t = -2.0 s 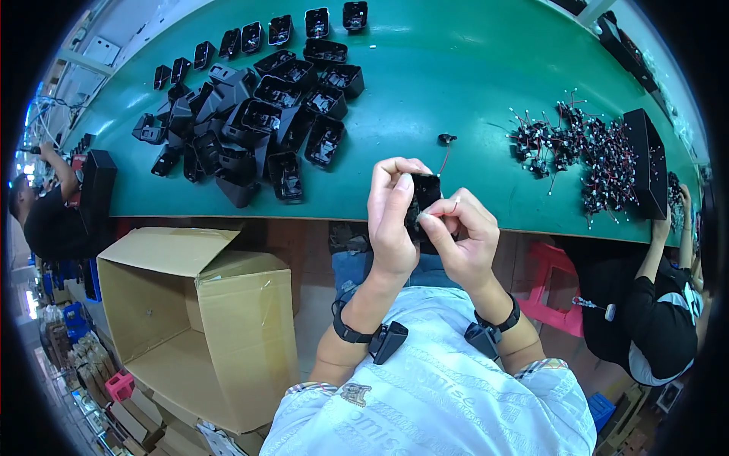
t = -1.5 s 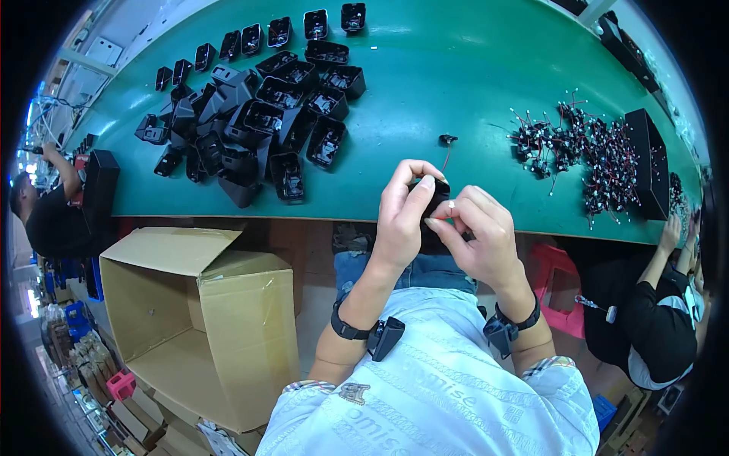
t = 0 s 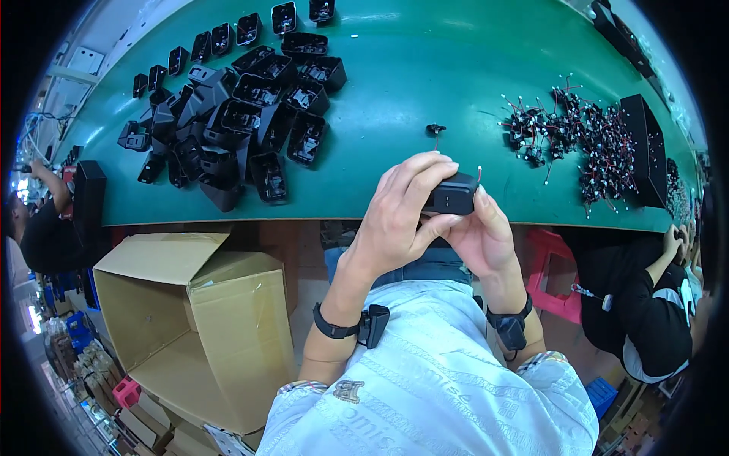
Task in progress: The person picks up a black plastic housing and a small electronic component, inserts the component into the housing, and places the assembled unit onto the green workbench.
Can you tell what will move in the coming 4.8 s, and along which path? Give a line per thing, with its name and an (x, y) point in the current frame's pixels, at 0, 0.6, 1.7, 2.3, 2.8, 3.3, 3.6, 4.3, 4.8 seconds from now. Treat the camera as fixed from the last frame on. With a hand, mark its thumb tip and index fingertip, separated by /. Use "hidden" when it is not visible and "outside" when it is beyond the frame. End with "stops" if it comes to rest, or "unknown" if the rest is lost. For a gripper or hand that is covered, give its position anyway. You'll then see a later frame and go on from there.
black plastic housing: (451, 195) (381, 8) (335, 6) stops
black plastic housing: (304, 44) (304, 44) (292, 55) (378, 150) (413, 181) (424, 199) (427, 213) (414, 209) (418, 219)
small wired electronic component: (435, 129) (435, 129) (435, 129) (439, 136) (438, 181) (425, 208) (427, 225) (422, 225) (432, 228)
left hand: (454, 221)/(452, 162) (364, 106)/(355, 88) (303, 41)/(299, 31) (388, 166)/(382, 151) (434, 221)/(399, 143) (445, 238)/(420, 155) (443, 262)/(434, 173) (435, 268)/(417, 165) (442, 275)/(433, 179)
right hand: (485, 189)/(444, 174) (384, 30)/(390, 20) (385, 44)/(383, 30) (443, 143)/(435, 130) (446, 186)/(451, 181) (441, 209)/(436, 197) (438, 230)/(431, 218) (428, 224)/(434, 218) (434, 240)/(433, 227)

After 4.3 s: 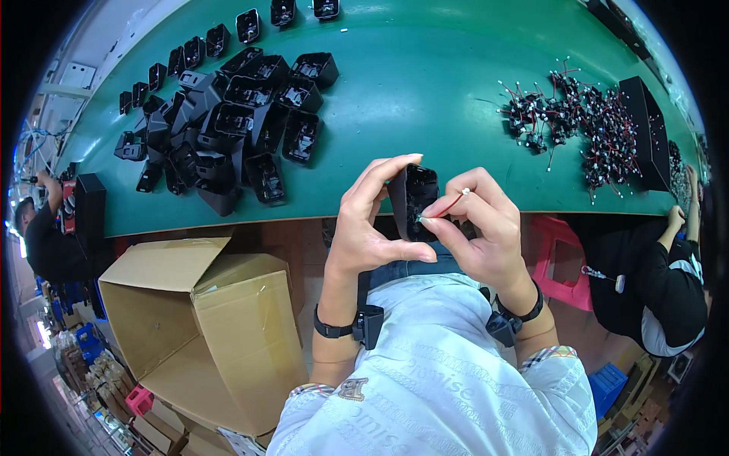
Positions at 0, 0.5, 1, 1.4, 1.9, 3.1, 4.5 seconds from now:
black plastic housing: (415, 203) (416, 213) (429, 219) (428, 220) (427, 221) outside outside
black plastic housing: (314, 68) (314, 68) (314, 68) (314, 68) (314, 68) (336, 48) (403, 156)
left hand: (439, 262)/(415, 157) (446, 269)/(433, 172) (473, 262)/(448, 175) (483, 250)/(439, 182) (474, 263)/(452, 191) (348, 64)/(336, 39) (427, 149)/(412, 138)
right hand: (429, 218)/(435, 211) (437, 233)/(435, 221) (474, 249)/(440, 218) (480, 231)/(427, 203) (484, 210)/(427, 207) (363, 23)/outside (452, 77)/(443, 74)

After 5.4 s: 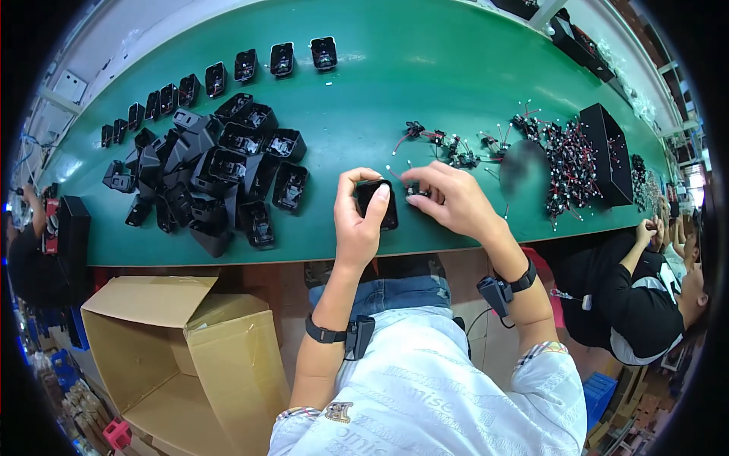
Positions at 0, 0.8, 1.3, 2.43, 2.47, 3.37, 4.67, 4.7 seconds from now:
black plastic housing: (377, 204) (390, 210) (397, 222) (388, 234) (387, 235) (393, 254) (330, 52) (331, 51)
small wired electronic component: (412, 188) (417, 182) (413, 225) (403, 247) (402, 248) hidden hidden hidden
left hand: (384, 189)/(375, 178) (393, 190)/(400, 177) (377, 189)/(411, 194) (386, 188)/(401, 200) (388, 189)/(402, 200) (393, 192)/(392, 206) (325, 193)/(319, 189) (325, 192)/(319, 188)
right hand: (422, 198)/(410, 179) (427, 190)/(433, 180) (421, 230)/(426, 226) (401, 267)/(403, 234) (402, 266)/(404, 236) (430, 270)/(411, 242) (338, 77)/(343, 59) (337, 78)/(342, 59)

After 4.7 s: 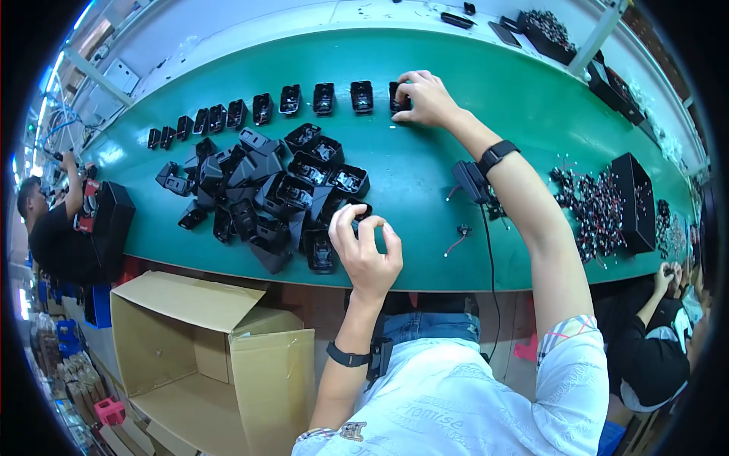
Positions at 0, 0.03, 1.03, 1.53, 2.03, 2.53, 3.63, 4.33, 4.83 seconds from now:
black plastic housing: (400, 98) (400, 97) (364, 99) stops
black plastic housing: (352, 219) (352, 219) (363, 207) (392, 220) (407, 224) (426, 246) (430, 261) (475, 275) (467, 291)
small wired electronic component: (464, 230) (464, 230) (461, 232) (458, 235) (458, 239) (432, 252) (427, 271) hidden hidden
left hand: (383, 227)/(380, 222) (384, 226)/(380, 222) (384, 225)/(377, 209) (399, 231)/(395, 210) (417, 245)/(394, 192) (428, 265)/(426, 215) (432, 287)/(419, 207) (484, 302)/(465, 241) (468, 320)/(461, 270)
right hand: (398, 118)/(403, 101) (398, 118)/(403, 101) (464, 242)/(462, 228) (464, 238)/(467, 231) (463, 238)/(465, 236) (440, 249)/(442, 243) (442, 282)/(438, 269) (496, 279)/(454, 267) (494, 290)/(458, 291)

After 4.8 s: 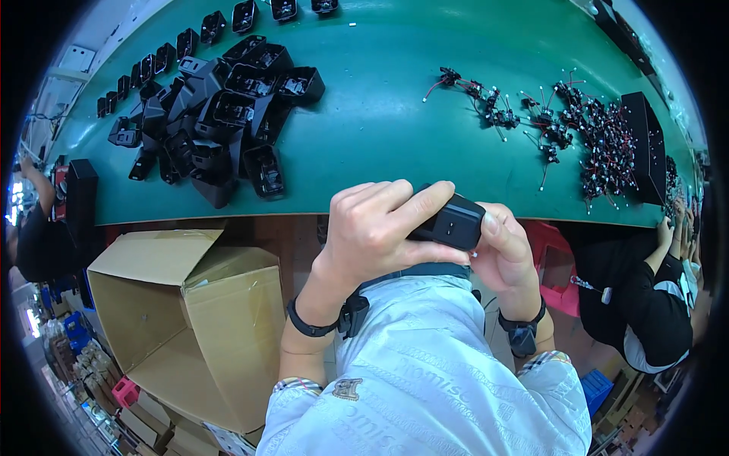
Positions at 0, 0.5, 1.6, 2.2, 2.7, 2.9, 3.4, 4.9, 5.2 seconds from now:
black plastic housing: (450, 219) (447, 197) outside stops
black plastic housing: (300, 84) (300, 84) (294, 84) (362, 129) (367, 138) (377, 144) (416, 199) (413, 222) (396, 229)
small wired electronic component: (449, 76) (449, 76) (449, 76) (449, 66) (462, 68) (468, 66) (452, 181) (439, 236) (420, 240)
left hand: (456, 256)/(443, 189) (463, 241)/(442, 140) (335, 116)/(313, 88) (376, 143)/(356, 126) (384, 155)/(349, 114) (399, 169)/(367, 116) (427, 240)/(427, 163) (398, 262)/(419, 163) (379, 260)/(403, 173)
right hand: (490, 218)/(441, 218) (496, 196)/(458, 207) (419, 38)/(419, 25) (445, 81)/(442, 66) (456, 75)/(456, 60) (462, 77)/(468, 58) (450, 202)/(460, 185) (442, 240)/(448, 230) (418, 248)/(422, 236)

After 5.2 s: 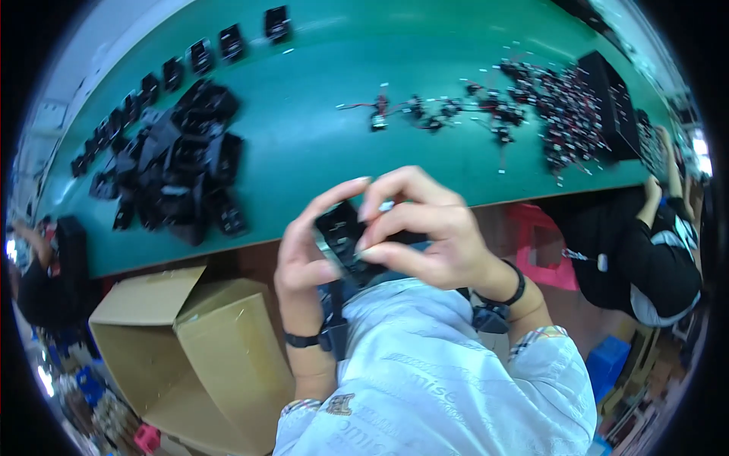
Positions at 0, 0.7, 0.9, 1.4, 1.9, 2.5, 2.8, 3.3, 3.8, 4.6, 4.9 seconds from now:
black plastic housing: (347, 242) (356, 230) (372, 209) (388, 206) (364, 209) (382, 215) (369, 201) (308, 8) (292, 12) stops
black plastic housing: (227, 213) (227, 213) (227, 213) (227, 213) (227, 213) (227, 213) (227, 213) (227, 213) (233, 207) (307, 180) (317, 179)
small wired electronic component: (378, 121) (378, 121) (378, 121) (378, 121) (378, 121) (378, 121) (378, 121) (378, 121) (378, 121) (379, 133) (382, 155)
left hand: (335, 274)/(353, 186) (334, 245)/(347, 172) (375, 219)/(375, 155) (379, 190)/(396, 158) (388, 200)/(383, 168) (366, 192)/(393, 171) (365, 189)/(377, 159) (243, 227)/(229, 219) (250, 199)/(215, 197) (321, 207)/(287, 147) (321, 212)/(334, 150)
right hand: (371, 256)/(372, 245) (372, 272)/(366, 243) (390, 266)/(395, 226) (447, 223)/(404, 203) (418, 233)/(396, 210) (440, 230)/(400, 211) (447, 192)/(388, 171) (319, 27)/(323, 17) (325, 20)/(329, 7) (389, 132)/(395, 125) (391, 153)/(392, 145)

